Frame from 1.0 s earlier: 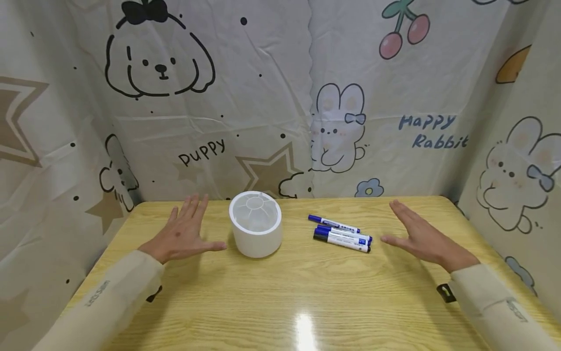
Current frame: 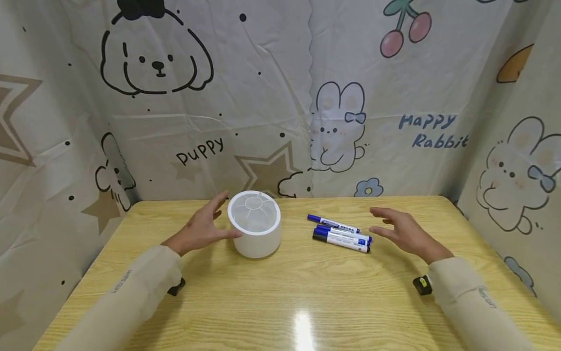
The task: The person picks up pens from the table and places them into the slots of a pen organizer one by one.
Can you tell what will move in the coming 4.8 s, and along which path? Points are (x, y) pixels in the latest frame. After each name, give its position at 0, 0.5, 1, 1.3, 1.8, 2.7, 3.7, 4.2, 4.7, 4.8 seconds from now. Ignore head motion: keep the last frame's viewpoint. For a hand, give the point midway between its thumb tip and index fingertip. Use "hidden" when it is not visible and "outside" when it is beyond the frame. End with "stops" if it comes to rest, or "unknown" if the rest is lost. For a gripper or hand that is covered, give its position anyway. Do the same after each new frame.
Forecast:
white marker with blue cap: (333, 224) (333, 224) (333, 224) (333, 224) (333, 225) (330, 200) (309, 183) (299, 176) (289, 177) (287, 177)
right hand: (367, 217) (358, 221) (352, 223) (350, 225) (349, 227) (351, 196) (332, 176) (322, 168) (312, 166) (309, 165)

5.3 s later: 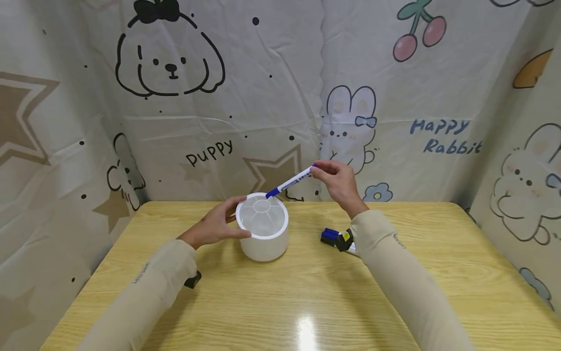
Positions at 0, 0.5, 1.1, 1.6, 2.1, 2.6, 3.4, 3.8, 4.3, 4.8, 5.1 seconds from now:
white marker with blue cap: (291, 181) (282, 184) (274, 188) (270, 192) stops
right hand: (310, 167) (297, 166) (285, 169) (294, 172) (319, 176) (339, 182) (360, 193) (368, 198) (372, 207) (372, 215) (373, 221)

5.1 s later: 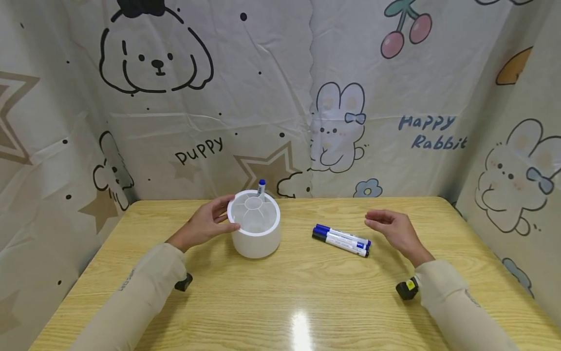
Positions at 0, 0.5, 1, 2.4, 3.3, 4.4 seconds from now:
white marker with blue cap: (344, 235) (344, 235) (344, 235) (343, 229) (337, 208) (313, 194)
right hand: (363, 216) (364, 228) (363, 236) (362, 229) (360, 204) (337, 188)

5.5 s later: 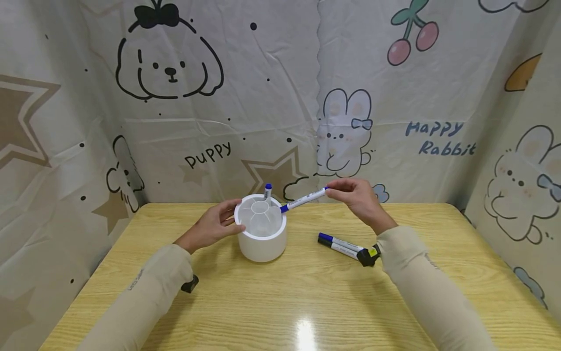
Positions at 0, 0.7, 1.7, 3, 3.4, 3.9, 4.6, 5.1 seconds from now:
white marker with blue cap: (305, 200) (296, 198) (281, 203) stops
right hand: (325, 190) (311, 185) (302, 189) (348, 206) (359, 212) (366, 222) (369, 235) (367, 241)

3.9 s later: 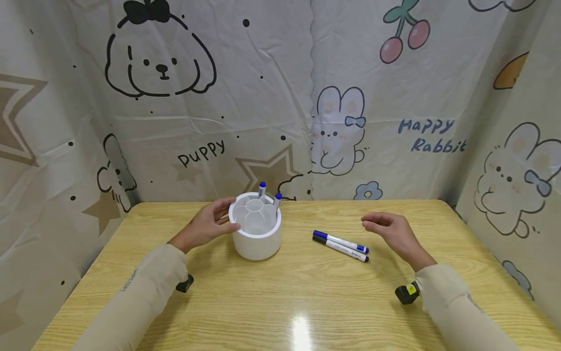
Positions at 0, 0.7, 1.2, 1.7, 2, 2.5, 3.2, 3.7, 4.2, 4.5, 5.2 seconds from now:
white marker with blue cap and blue label: (341, 242) (341, 242) (341, 242) (341, 242) (340, 241) (339, 235) (343, 223) (338, 211) (330, 205) (325, 203) (310, 201)
right hand: (360, 219) (362, 232) (361, 238) (359, 245) (358, 245) (360, 233) (366, 211) (362, 201) (354, 195) (349, 192) (335, 188)

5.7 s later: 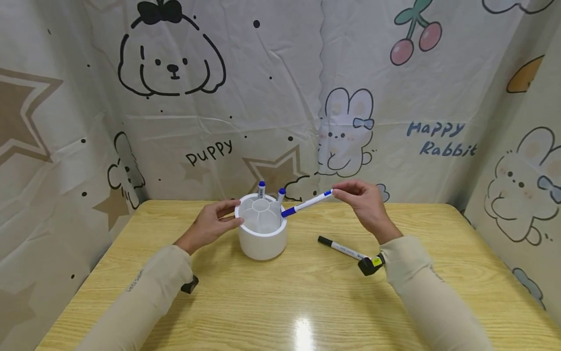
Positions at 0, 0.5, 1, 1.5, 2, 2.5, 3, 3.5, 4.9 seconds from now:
white marker with blue cap and blue label: (309, 203) (299, 204) (294, 205) (282, 208) stops
right hand: (331, 189) (317, 188) (309, 189) (304, 191) (327, 198) (346, 207) (355, 217) (362, 227) (361, 253)

